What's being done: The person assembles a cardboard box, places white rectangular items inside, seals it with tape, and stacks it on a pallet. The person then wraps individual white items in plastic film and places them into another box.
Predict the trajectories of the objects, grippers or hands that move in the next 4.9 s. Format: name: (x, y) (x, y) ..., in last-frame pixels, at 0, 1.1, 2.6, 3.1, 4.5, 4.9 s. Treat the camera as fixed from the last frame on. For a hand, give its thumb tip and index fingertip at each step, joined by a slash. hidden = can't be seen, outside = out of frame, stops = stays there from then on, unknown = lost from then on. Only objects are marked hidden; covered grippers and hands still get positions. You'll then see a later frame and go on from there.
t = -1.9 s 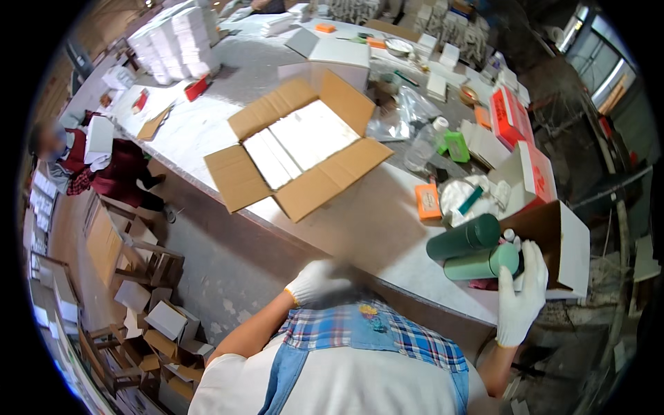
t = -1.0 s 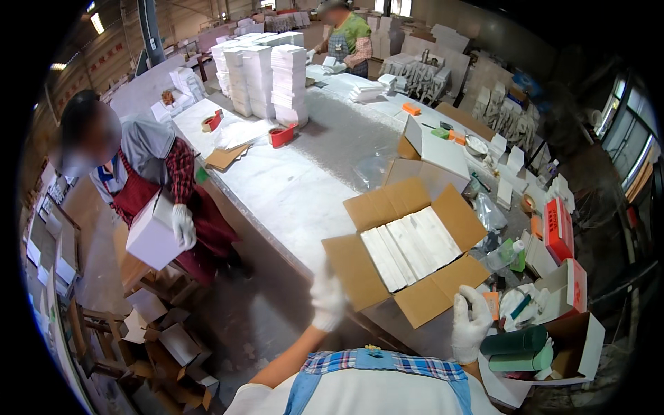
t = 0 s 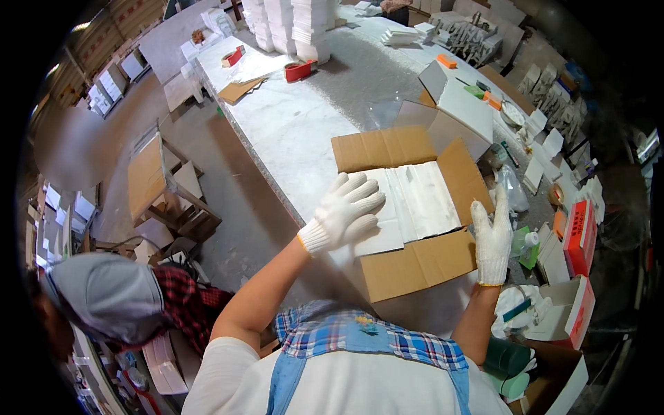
white cardboard box with brown inner flaps: (407, 211) (404, 210) (404, 221) (411, 242) (410, 226) (412, 232)
left hand: (375, 225)/(376, 207) (388, 216)/(391, 194) (407, 100)/(411, 98) (407, 170)/(435, 164) (463, 192)/(474, 198) (455, 231)/(455, 249)
right hand: (477, 206)/(500, 184) (386, 245)/(422, 216) (398, 238)/(432, 231) (403, 248)/(434, 241) (365, 187)/(395, 200) (370, 191)/(394, 196)

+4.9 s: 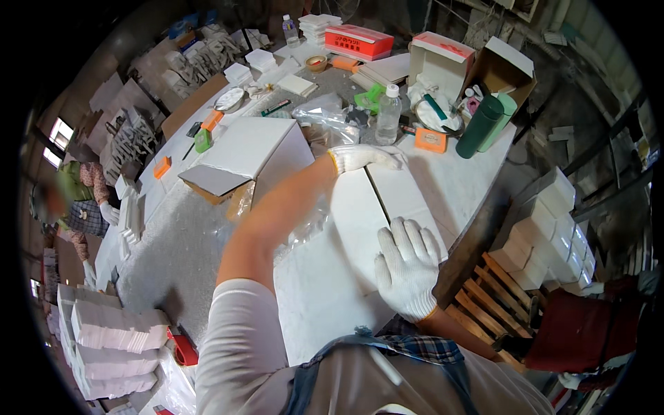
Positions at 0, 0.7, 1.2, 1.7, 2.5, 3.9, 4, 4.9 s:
white cardboard box with brown inner flaps: (384, 213) (352, 273) (349, 287) (352, 288) (357, 283) (349, 286) (349, 286) (343, 287)
red tape dispenser: (183, 348) (183, 348) (183, 348) (183, 348) (183, 348) (200, 299) (244, 305) (325, 298)
left hand: (396, 168)/(405, 168) (289, 265)/(285, 252) (326, 250)/(311, 256) (336, 259)/(319, 259) (346, 261)/(322, 254) (194, 297)/(193, 283) (230, 298)/(235, 280) (308, 296)/(308, 286)
right hand: (383, 258)/(387, 230) (395, 261)/(380, 229) (384, 303)/(377, 261) (375, 300)/(371, 264) (381, 329)/(364, 281) (389, 320)/(364, 289) (387, 320)/(360, 288) (363, 283)/(355, 265)

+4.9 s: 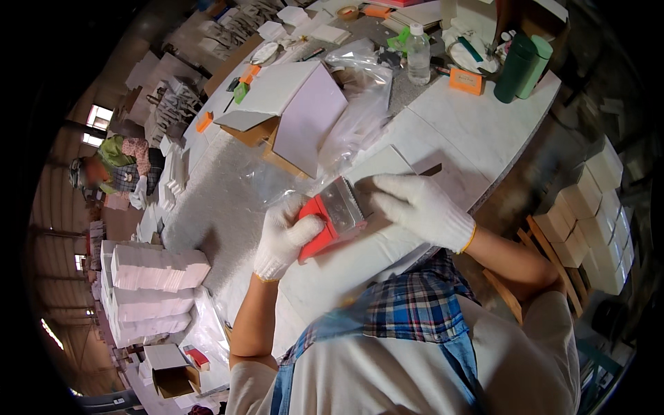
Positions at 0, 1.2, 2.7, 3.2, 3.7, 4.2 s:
red tape dispenser: (329, 219) (327, 224) (370, 213) (371, 212) (360, 227) (258, 287)
left hand: (318, 219)/(321, 211) (316, 225)/(319, 215) (380, 206)/(343, 208) (379, 205)/(343, 209) (388, 196)/(352, 202) (278, 264)/(257, 272)
right hand: (368, 205)/(367, 191) (363, 181)/(346, 202) (422, 178)/(425, 179) (422, 168)/(424, 163) (380, 143)/(376, 136) (376, 156)/(381, 144)

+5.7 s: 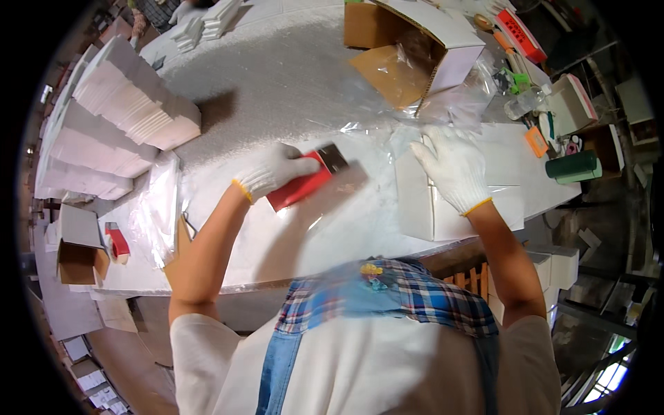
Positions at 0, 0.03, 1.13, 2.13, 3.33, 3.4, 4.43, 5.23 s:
white cardboard box with brown inner flaps: (459, 189) (457, 188) (472, 192) (453, 183) (459, 207) (461, 211) (464, 236) (450, 254)
red tape dispenser: (306, 177) (294, 168) (210, 143) (213, 140) (213, 140) (213, 140) hidden hidden
left hand: (319, 171)/(304, 179) (301, 161)/(287, 166) (254, 131)/(246, 121) (365, 159)/(348, 140) (425, 132)/(433, 150) (428, 136)/(438, 153) (450, 149)/(448, 166) (460, 167)/(453, 183)
right hand: (414, 146)/(424, 133) (415, 146)/(425, 133) (417, 142)/(423, 136) (501, 139)/(473, 142) (515, 195)/(497, 186) (516, 197)/(499, 188) (508, 248)/(500, 234) (466, 255)/(461, 242)

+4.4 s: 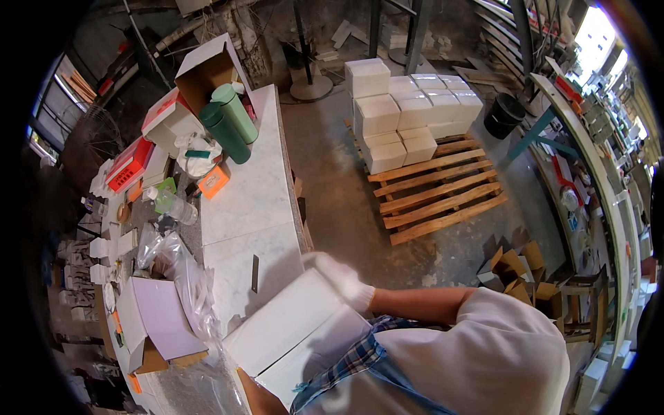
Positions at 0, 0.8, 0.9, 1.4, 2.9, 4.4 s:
white cardboard box with brown inner flaps: (299, 337) (315, 324) (325, 324) (383, 282) (454, 124) (414, 82)
left hand: (231, 317)/(248, 316) (244, 310)/(262, 314) (253, 311)/(270, 314) (330, 243)/(343, 253) (414, 93)/(421, 98) (388, 61)/(384, 71)
right hand: (314, 263)/(303, 265) (334, 287)/(322, 291) (344, 284)/(331, 288) (411, 243)/(397, 246) (460, 110)/(452, 115) (425, 65)/(421, 70)

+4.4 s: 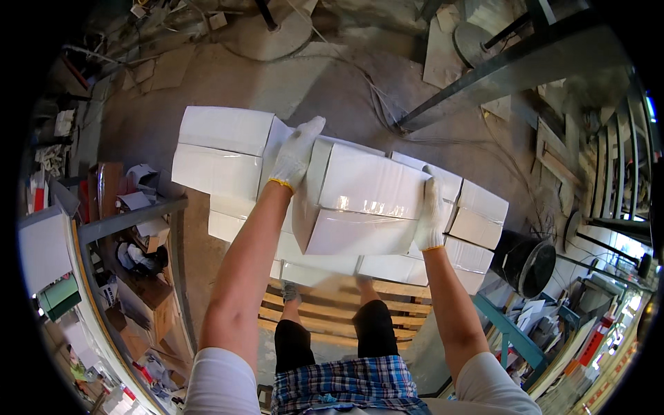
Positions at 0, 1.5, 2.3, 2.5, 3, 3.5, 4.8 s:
white cardboard box with brown inner flaps: (361, 202) (333, 179) (325, 171) (325, 175) (323, 172) (335, 170) (335, 170)
left hand: (317, 120)/(315, 124) (395, 154)/(385, 135) (320, 194)/(309, 166) (319, 194)/(310, 168) (320, 196)/(309, 168) (317, 287)/(300, 266) (301, 389)/(299, 391)
right hand: (434, 178)/(421, 168) (380, 205)/(359, 199) (402, 123)/(383, 123) (404, 129)/(385, 127) (405, 127)/(376, 133) (394, 113)/(384, 121) (381, 295)/(384, 280)

